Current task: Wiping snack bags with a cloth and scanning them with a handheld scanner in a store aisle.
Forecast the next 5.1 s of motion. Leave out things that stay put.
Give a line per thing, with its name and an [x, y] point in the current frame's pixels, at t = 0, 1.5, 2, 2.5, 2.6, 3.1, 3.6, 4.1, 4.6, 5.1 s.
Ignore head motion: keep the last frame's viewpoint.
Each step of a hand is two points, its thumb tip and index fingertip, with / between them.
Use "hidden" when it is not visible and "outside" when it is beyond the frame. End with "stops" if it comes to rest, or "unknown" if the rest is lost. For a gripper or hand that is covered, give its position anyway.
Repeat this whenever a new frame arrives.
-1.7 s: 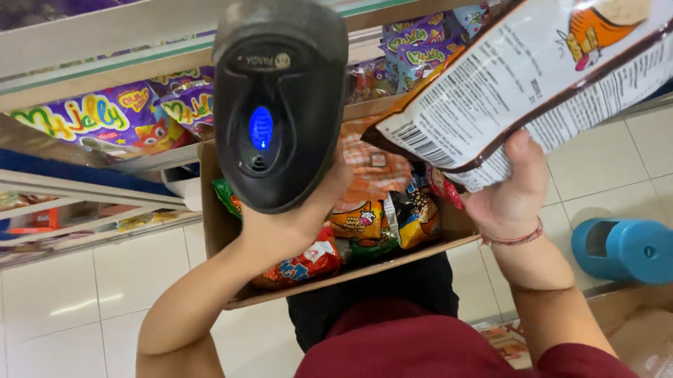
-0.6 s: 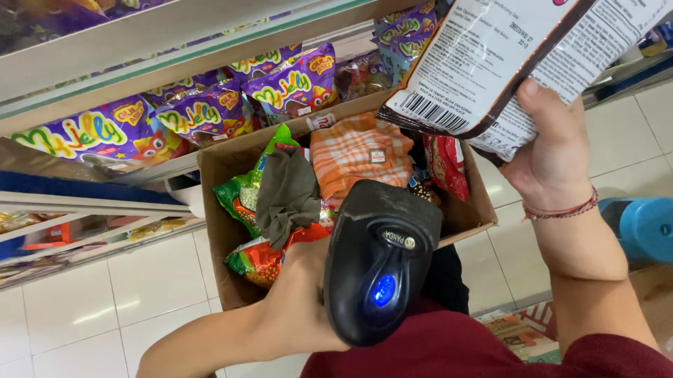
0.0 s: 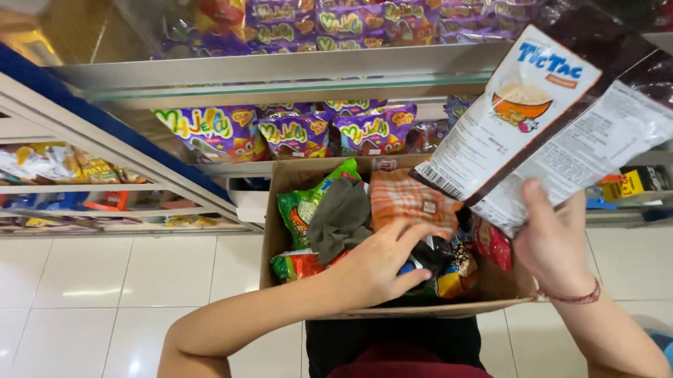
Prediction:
gray-green cloth: [340, 217] [340, 217] [340, 217] [340, 217] [340, 217] [340, 217] [340, 217] [376, 224] [366, 230] [393, 184]
orange plaid cloth: [412, 203] [412, 203] [412, 203] [412, 203] [412, 203] [412, 203] [412, 203] [489, 150] [566, 156] [569, 159]
left hand: [424, 285]/[425, 232] [187, 68]/[177, 81] [175, 60]/[165, 76] [180, 56]/[165, 70] [180, 53]/[165, 70] [197, 102]/[198, 104] [360, 165]/[349, 159] [380, 210]/[391, 185] [357, 217]/[343, 216] [460, 187]/[446, 187]

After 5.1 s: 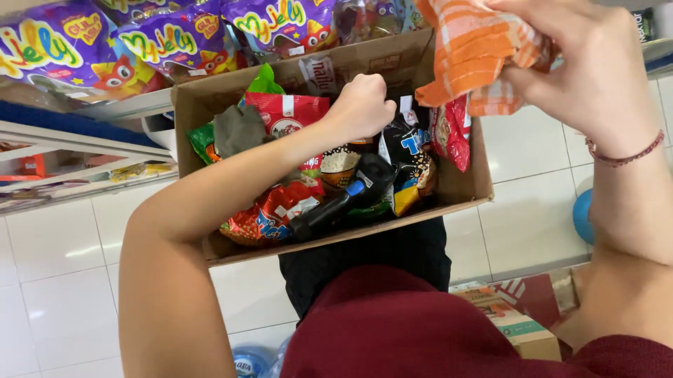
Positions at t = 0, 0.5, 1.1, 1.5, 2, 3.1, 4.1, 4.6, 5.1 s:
black TicTac Mix snack bag: [408, 155] [332, 68] [340, 110] [341, 71] [303, 88] [384, 66] [352, 118] [360, 129] [361, 151]
gray-green cloth: [240, 130] [240, 130] [240, 130] [240, 130] [240, 130] [251, 148] [258, 73] [277, 113] [306, 132]
orange plaid cloth: [478, 55] [437, 56] [416, 203] stops
left hand: [388, 104]/[375, 106] [294, 87]/[305, 97] [270, 55]/[271, 79] [279, 43]/[272, 3] [272, 44]/[240, 18] [263, 180]/[269, 145] [284, 103]/[264, 50] [320, 157]/[295, 84] [325, 155]/[337, 112]
right hand: [515, 68]/[498, 12] [481, 68]/[489, 30] [398, 127]/[371, 28] [365, 88]/[359, 41] [327, 147]/[330, 67] [377, 94]/[377, 63] [406, 94]/[364, 84] [409, 104]/[357, 100] [403, 117]/[353, 118]

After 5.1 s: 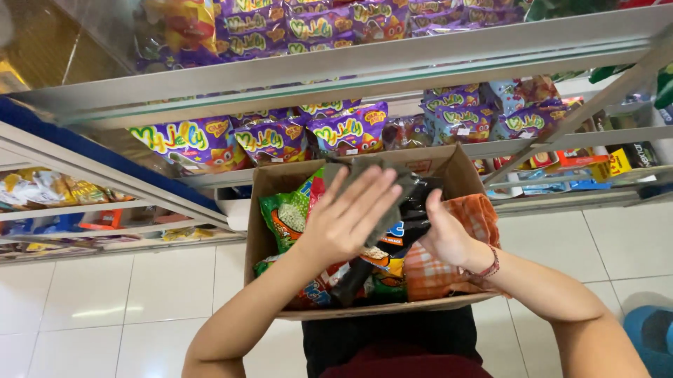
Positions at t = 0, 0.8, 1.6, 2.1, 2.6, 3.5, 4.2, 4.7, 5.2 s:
black TicTac Mix snack bag: [400, 215] [445, 158] [483, 128] [455, 135] [449, 161] [430, 159] [433, 215] [487, 170] [492, 178]
gray-green cloth: [370, 191] [359, 233] [413, 218] [356, 209] [350, 199] [402, 236] [420, 177] [350, 221] [410, 179]
left hand: [378, 210]/[393, 180] [360, 262]/[377, 233] [405, 242]/[427, 222] [393, 209]/[375, 188] [342, 235]/[366, 194] [403, 255]/[434, 237] [429, 216]/[455, 174] [344, 242]/[351, 223] [421, 204]/[427, 155]
right hand: [435, 191]/[394, 189] [526, 127]/[461, 102] [591, 103]/[530, 69] [535, 142]/[489, 136] [489, 161]/[448, 144] [499, 149]/[431, 143] [467, 190]/[426, 171] [587, 147]/[512, 115] [586, 147]/[500, 112]

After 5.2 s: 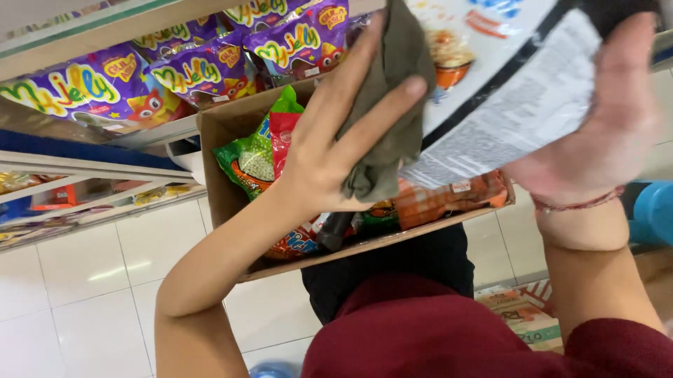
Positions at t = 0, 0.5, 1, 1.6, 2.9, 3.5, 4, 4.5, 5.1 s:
black TicTac Mix snack bag: [500, 89] [443, 85] [566, 102] [614, 104] hidden [505, 28] [445, 10] [435, 27] outside
gray-green cloth: [389, 110] [440, 99] [361, 165] [276, 158] stops
orange plaid cloth: [450, 202] [450, 202] [450, 202] [450, 202] [387, 45] [350, 60] [273, 62] [346, 148] [403, 97]
left hand: [410, 141]/[411, 69] [464, 149]/[485, 85] [353, 200]/[368, 176] [411, 175]/[399, 143] [439, 136]/[468, 74] [412, 160]/[402, 103] [338, 87]/[259, 19] [375, 183]/[421, 189] [439, 139]/[480, 68]
right hand: [636, 21]/outside [556, 62]/[479, 52] [672, 61]/[603, 52] outside [442, 102]/[424, 44] [620, 46]/outside outside [527, 4]/outside [421, 116]/[415, 63]

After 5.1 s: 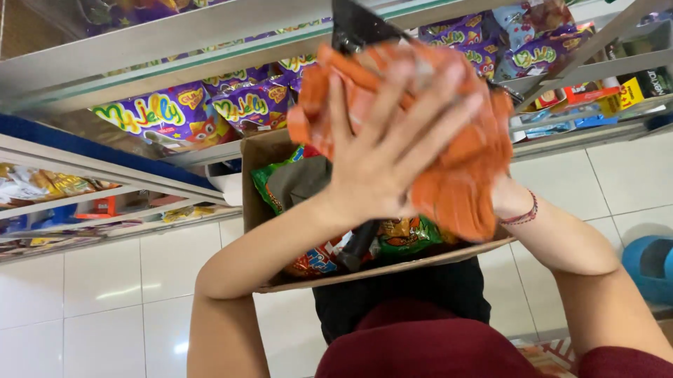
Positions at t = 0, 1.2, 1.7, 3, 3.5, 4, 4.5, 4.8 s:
black handheld barcode scanner: [357, 245] [357, 245] [357, 245] [374, 196] [453, 269] [450, 265] [408, 201] [415, 215]
black TicTac Mix snack bag: [379, 37] [581, 104] [457, 109] [566, 108] [582, 106] [577, 109] [589, 86] [558, 78]
orange plaid cloth: [415, 131] [462, 151] [437, 178] stops
left hand: [445, 168]/[480, 110] [483, 164]/[499, 102] [416, 153]/[388, 65] [371, 225]/[349, 208] [417, 321]/[430, 254] [413, 321]/[421, 252] [394, 240]/[387, 201] [407, 240]/[401, 210]
right hand: [430, 148]/[425, 102] outside/[663, 75] [484, 136]/[478, 91] [598, 126]/[563, 95] [624, 122]/[584, 93] [617, 121]/[582, 91] [620, 121]/[589, 88] [609, 119]/[557, 87]

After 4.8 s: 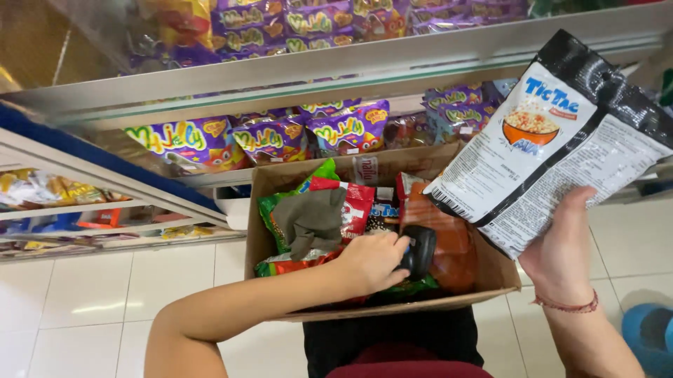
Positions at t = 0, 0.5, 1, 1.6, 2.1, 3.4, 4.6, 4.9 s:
black handheld barcode scanner: [414, 253] [348, 277] stops
black TicTac Mix snack bag: [547, 145] [314, 133] [230, 95] outside outside hidden hidden hidden
gray-green cloth: [310, 220] [310, 220] [310, 220] [310, 220] [310, 220] [310, 220] [307, 141] [379, 159]
red Kacang Garing peanut bag: [352, 208] [352, 208] [352, 208] [352, 208] [352, 208] [352, 208] [380, 157] [378, 184]
left hand: [405, 276]/[402, 246] [337, 208]/[312, 151] [161, 101]/[197, 94] outside outside [294, 132]/[280, 89] [297, 171]/[288, 141] [373, 197]/[373, 146]
right hand: [590, 185]/[547, 151] [363, 247]/[379, 127] [271, 143]/[257, 116] outside outside [363, 143]/[351, 89] [423, 131]/[406, 123] [404, 169]/[380, 155]

